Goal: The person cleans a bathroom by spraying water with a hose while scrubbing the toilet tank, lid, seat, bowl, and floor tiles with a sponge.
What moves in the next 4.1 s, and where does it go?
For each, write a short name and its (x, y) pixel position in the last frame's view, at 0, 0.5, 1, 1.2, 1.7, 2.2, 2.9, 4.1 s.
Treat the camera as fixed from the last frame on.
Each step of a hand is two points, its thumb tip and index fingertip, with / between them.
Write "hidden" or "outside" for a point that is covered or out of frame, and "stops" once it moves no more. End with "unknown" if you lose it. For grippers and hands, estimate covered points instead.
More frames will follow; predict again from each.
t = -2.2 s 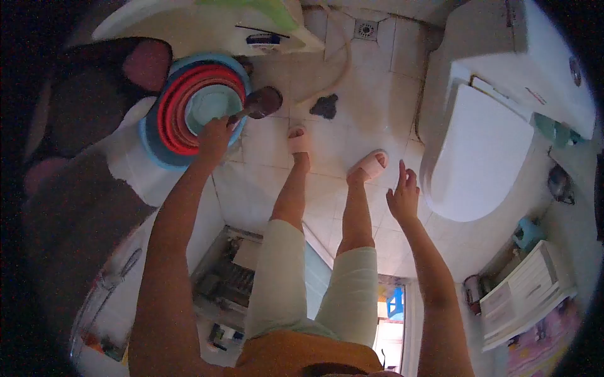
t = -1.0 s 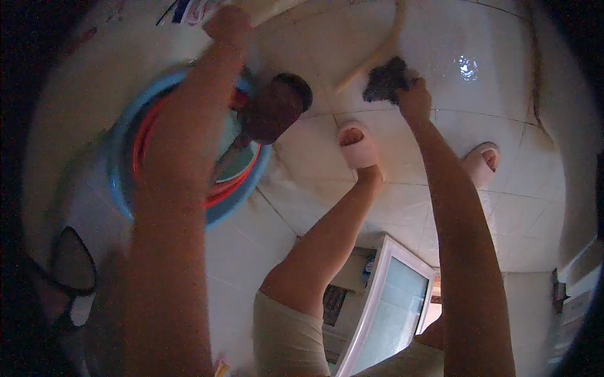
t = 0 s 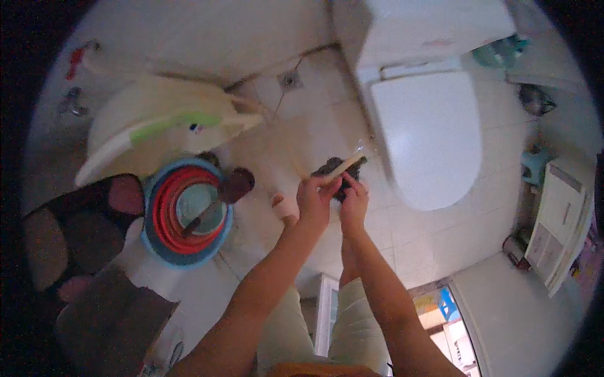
dark steel wool scrubber: (338, 175) (433, 124) (348, 43) (323, 30) (372, 0) outside outside outside
beige water hose: (332, 175) (402, 170) (321, 109) (295, 84) outside outside outside outside
left hand: (321, 178)/(321, 176) (269, 124)/(265, 132) (82, 78)/(61, 83) (94, 59)/(63, 72) outside outside/(348, 12) outside outside
right hand: (349, 188)/(342, 177) (449, 132)/(444, 132) (364, 32)/(372, 44) (331, 7)/(341, 24) (332, 9)/(351, 1) outside outside outside

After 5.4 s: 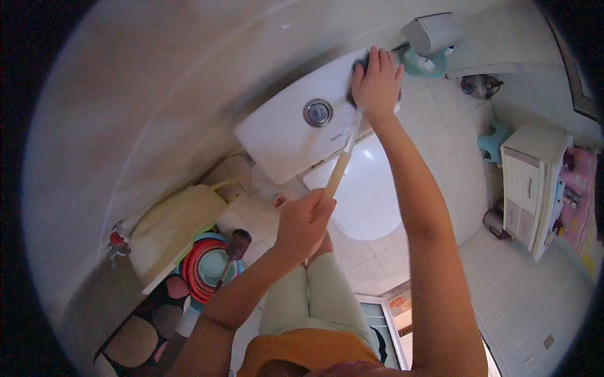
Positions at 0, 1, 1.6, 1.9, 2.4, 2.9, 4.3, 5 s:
dark steel wool scrubber: (362, 79) (310, 141) (277, 118) (359, 129) (395, 108) (384, 113) (311, 115) (308, 160)
beige water hose: (335, 178) (292, 211) (284, 212) (301, 213) (336, 202) (338, 197) (291, 217) (302, 232)
left hand: (332, 201)/(328, 206) (287, 231)/(287, 231) (280, 234)/(279, 234) (297, 236)/(293, 236) (331, 223)/(330, 222) (335, 215)/(336, 215) (284, 241)/(285, 236) (297, 249)/(296, 250)
right hand: (357, 69)/(370, 48) (299, 134)/(299, 108) (261, 128)/(261, 103) (347, 133)/(372, 117) (409, 103)/(414, 107) (393, 111)/(387, 104) (303, 118)/(297, 97) (332, 153)/(332, 141)

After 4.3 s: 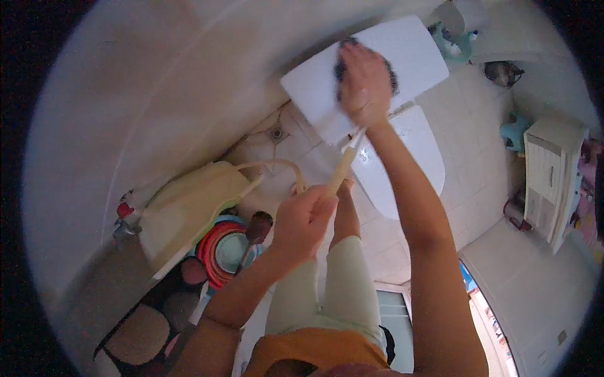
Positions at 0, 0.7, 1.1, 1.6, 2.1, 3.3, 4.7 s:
dark steel wool scrubber: (359, 68) (343, 125) (361, 122) (352, 121) (351, 124) (366, 129) (365, 136)
beige water hose: (339, 173) (347, 194) (369, 181) (351, 176) (313, 202) (315, 214) (388, 210)
left hand: (332, 199)/(330, 196) (341, 213)/(339, 215) (366, 200)/(360, 202) (348, 194)/(343, 197) (308, 223)/(307, 219) (306, 232)/(305, 229) (358, 151)/(364, 137)
right hand: (349, 72)/(344, 49) (370, 118)/(368, 107) (391, 109)/(385, 99) (371, 113)/(365, 105) (339, 130)/(366, 121) (359, 148)/(362, 131) (394, 185)/(386, 185)

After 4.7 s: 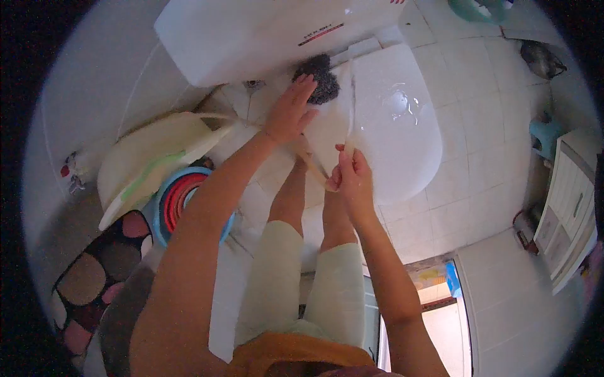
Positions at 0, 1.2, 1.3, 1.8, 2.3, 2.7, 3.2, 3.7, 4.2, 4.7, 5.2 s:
dark steel wool scrubber: (319, 79) (352, 68) (395, 57) (398, 50) (286, 95) (351, 105) (351, 94) (394, 111) (435, 137) (434, 156) (301, 91)
beige water hose: (330, 185) (357, 180) (363, 182) (357, 167) (337, 179) (325, 192) (322, 157) (328, 175) (365, 204) (358, 222) (285, 201)
left hand: (309, 99)/(314, 79) (353, 88)/(357, 75) (401, 71)/(404, 62) (398, 60)/(406, 52) (274, 107)/(278, 98) (320, 119)/(317, 110) (314, 174)/(314, 169) (318, 193)/(316, 184) (350, 220)/(348, 212) (347, 235)/(347, 221) (273, 216)/(274, 211)
right hand: (343, 148)/(335, 148) (378, 137)/(368, 140) (386, 137)/(375, 138) (383, 125)/(375, 126) (357, 140)/(354, 146) (343, 160)/(344, 165) (341, 104)/(342, 88) (371, 118)/(375, 99) (409, 134)/(433, 124) (417, 161)/(439, 155) (286, 117)/(281, 97)

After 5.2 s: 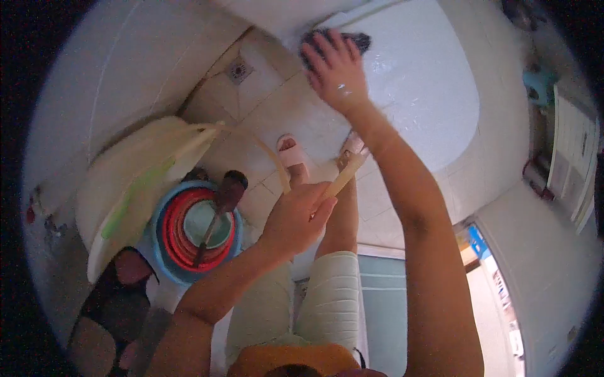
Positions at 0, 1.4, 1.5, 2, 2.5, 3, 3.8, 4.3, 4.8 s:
dark steel wool scrubber: (335, 45) (311, 28) (307, 28) (309, 32) (297, 45) outside outside (471, 27) (442, 7)
beige water hose: (343, 178) (282, 133) (288, 128) (283, 134) (322, 109) (455, 66) (461, 59) (477, 72) (485, 94)
left hand: (331, 201)/(329, 194) (276, 159)/(277, 153) (282, 156)/(284, 146) (274, 158)/(278, 153) (312, 139)/(310, 137) (462, 88)/(448, 80) (469, 80)/(450, 69) (485, 91)/(470, 84) (491, 108)/(478, 100)
right hand: (315, 80)/(309, 54) (304, 39)/(307, 31) (297, 41)/(302, 32) (303, 43)/(305, 37) (299, 53)/(298, 47) outside outside (470, 23)/(467, 22) (447, 19)/(450, 10)

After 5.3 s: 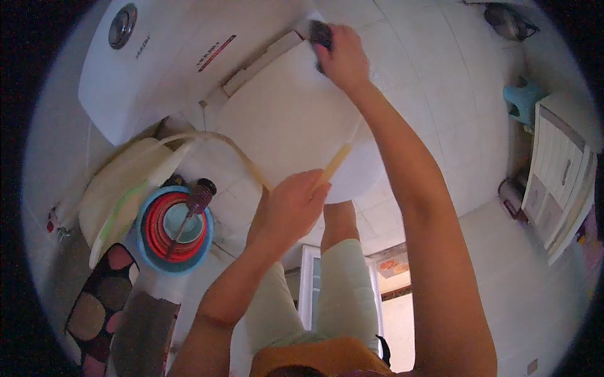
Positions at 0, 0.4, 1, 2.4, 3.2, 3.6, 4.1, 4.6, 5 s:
dark steel wool scrubber: (321, 40) (354, 85) (303, 157) (361, 192) (246, 33) (163, 4) outside outside outside
beige water hose: (331, 167) (320, 203) (241, 197) (319, 178) (181, 162) (146, 173) (285, 107) (235, 81) (151, 150)
white toilet lid: (300, 121) (300, 121) (300, 121) (328, 117) (227, 82) (253, 31) (253, 31) outside (227, 14)
left hand: (325, 189)/(321, 177) (310, 216)/(306, 214) (232, 214)/(232, 213) (318, 191)/(316, 192) (194, 191)/(194, 172) (153, 215)/(154, 200) (273, 155)/(265, 149) (225, 145)/(219, 141) (155, 203)/(158, 195)
right hand: (323, 51)/(334, 35) (348, 84)/(365, 68) (313, 142)/(308, 139) (367, 186)/(389, 171) (246, 48)/(257, 11) (163, 36)/(160, 23) outside outside outside

